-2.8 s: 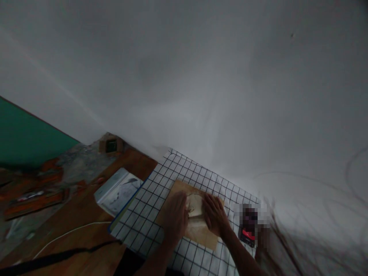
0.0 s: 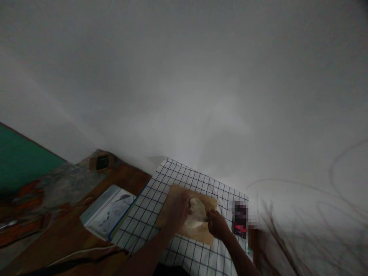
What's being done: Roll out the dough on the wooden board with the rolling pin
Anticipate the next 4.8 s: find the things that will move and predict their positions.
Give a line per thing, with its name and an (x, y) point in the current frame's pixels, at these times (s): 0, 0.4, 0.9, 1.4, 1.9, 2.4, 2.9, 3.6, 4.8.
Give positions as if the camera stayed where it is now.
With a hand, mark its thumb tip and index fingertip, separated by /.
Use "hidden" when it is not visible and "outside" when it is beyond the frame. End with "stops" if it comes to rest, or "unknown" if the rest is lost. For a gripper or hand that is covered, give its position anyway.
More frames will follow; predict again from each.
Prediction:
wooden rolling pin: (195, 216) (196, 218) (195, 219) (196, 225) (196, 229) (193, 219) (193, 218) (196, 223) (195, 215)
left hand: (186, 207)/(190, 197) (186, 210)/(191, 197) (186, 214)/(190, 198) (188, 214)/(194, 201) (187, 219)/(192, 207) (185, 215)/(189, 200) (185, 215)/(189, 200) (186, 218)/(192, 204) (186, 214)/(188, 199)
right hand: (213, 224)/(207, 218) (207, 211)/(202, 199) (205, 213)/(202, 199) (206, 226)/(209, 211) (206, 233)/(208, 218) (205, 213)/(197, 199) (204, 214)/(202, 199) (206, 224)/(208, 209) (203, 209)/(201, 195)

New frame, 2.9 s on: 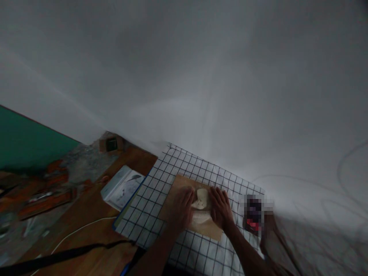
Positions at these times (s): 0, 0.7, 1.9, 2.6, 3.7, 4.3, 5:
wooden rolling pin: (200, 213) (203, 219) (203, 210) (203, 220) (201, 211) (202, 217) (195, 225)
left hand: (191, 208)/(196, 193) (192, 212)/(199, 197) (192, 207)/(195, 192) (194, 210)/(201, 197) (192, 206)/(195, 193) (194, 210)/(199, 198) (183, 225)/(191, 219)
right hand: (212, 208)/(211, 192) (214, 219)/(217, 204) (211, 203)/(209, 188) (214, 220)/(218, 207) (211, 203)/(209, 188) (214, 213)/(216, 199) (211, 236)/(209, 224)

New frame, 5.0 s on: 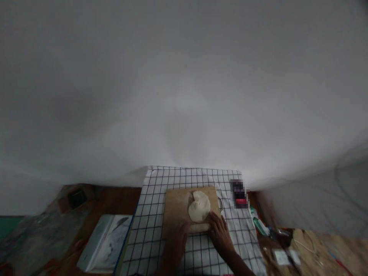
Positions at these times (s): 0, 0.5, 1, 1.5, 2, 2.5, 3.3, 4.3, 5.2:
wooden rolling pin: (197, 228) (196, 212) (196, 211) (196, 210) (195, 214) (191, 224) (196, 209) (192, 230) (208, 243)
left hand: (186, 234)/(191, 224) (190, 193)/(192, 194) unknown
right hand: (213, 229)/(208, 220) (205, 223)/(205, 213) (206, 211)/(205, 199) (206, 211)/(205, 197) (204, 211)/(205, 197) (203, 214)/(204, 199) (206, 207)/(207, 194) (202, 230)/(200, 219) (229, 247)/(222, 240)

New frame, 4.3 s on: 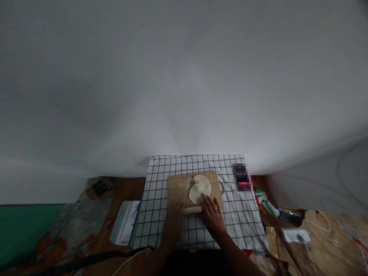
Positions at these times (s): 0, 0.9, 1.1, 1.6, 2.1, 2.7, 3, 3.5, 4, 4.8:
wooden rolling pin: (193, 210) (208, 221) (202, 207) (202, 197) (201, 195) (203, 205) (203, 207) (201, 193) (202, 195) (205, 207)
left hand: (181, 215)/(185, 204) (201, 191)/(200, 187) (193, 191)/(194, 186) (190, 194)/(189, 180) (192, 196)/(192, 181) (194, 201)/(196, 189) (194, 205)/(196, 193) (193, 197)/(193, 185) (193, 198)/(193, 186) (196, 203)/(197, 190)
right hand: (202, 210)/(200, 200) (229, 224)/(222, 219) (221, 207)/(215, 204) (211, 185)/(208, 181) (214, 185)/(207, 177) (217, 202)/(215, 190) (217, 209)/(215, 197) (213, 185)/(207, 175) (213, 187)/(207, 176) (219, 209)/(219, 197)

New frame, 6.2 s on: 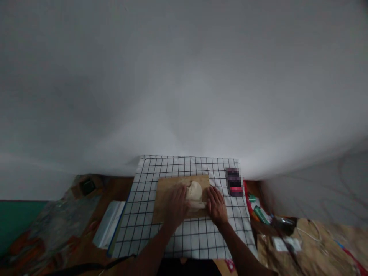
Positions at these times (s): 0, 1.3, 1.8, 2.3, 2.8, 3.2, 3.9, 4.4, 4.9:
wooden rolling pin: (196, 204) (199, 219) (191, 200) (190, 199) (189, 206) (187, 211) (189, 201) (190, 201) (192, 205)
left hand: (189, 201)/(187, 187) (194, 190)/(196, 183) (180, 192)/(177, 180) (182, 192)/(183, 176) (183, 198)/(187, 184) (180, 205)/(184, 192) (180, 200)/(179, 186) (182, 201)/(180, 187) (185, 198)/(185, 185)
right hand: (209, 200)/(208, 189) (222, 221)/(213, 216) (202, 200)/(201, 194) (202, 190)/(195, 179) (201, 207)/(202, 193) (199, 218)/(200, 204) (195, 186)/(188, 177) (197, 189)/(190, 178) (204, 202)/(202, 190)

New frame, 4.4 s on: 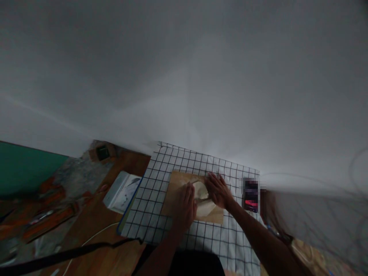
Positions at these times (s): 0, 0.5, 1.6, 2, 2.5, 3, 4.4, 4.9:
pale round dough: (202, 198) (202, 198) (202, 198) (202, 198) (202, 198) (202, 198) (196, 189) (197, 190)
wooden rolling pin: (203, 204) (205, 209) (203, 201) (205, 201) (208, 210) (204, 219) hidden hidden
left hand: (194, 202)/(196, 188) (198, 200)/(201, 186) (195, 203)/(192, 189) (198, 203)/(197, 188) (202, 205)/(205, 191) (194, 221)/(201, 210) (188, 213)/(195, 206) unknown
right hand: (211, 193)/(207, 179) (217, 209)/(218, 196) (207, 189)/(196, 179) (213, 194)/(208, 181) (220, 208)/(221, 196) (218, 227)/(214, 216) unknown

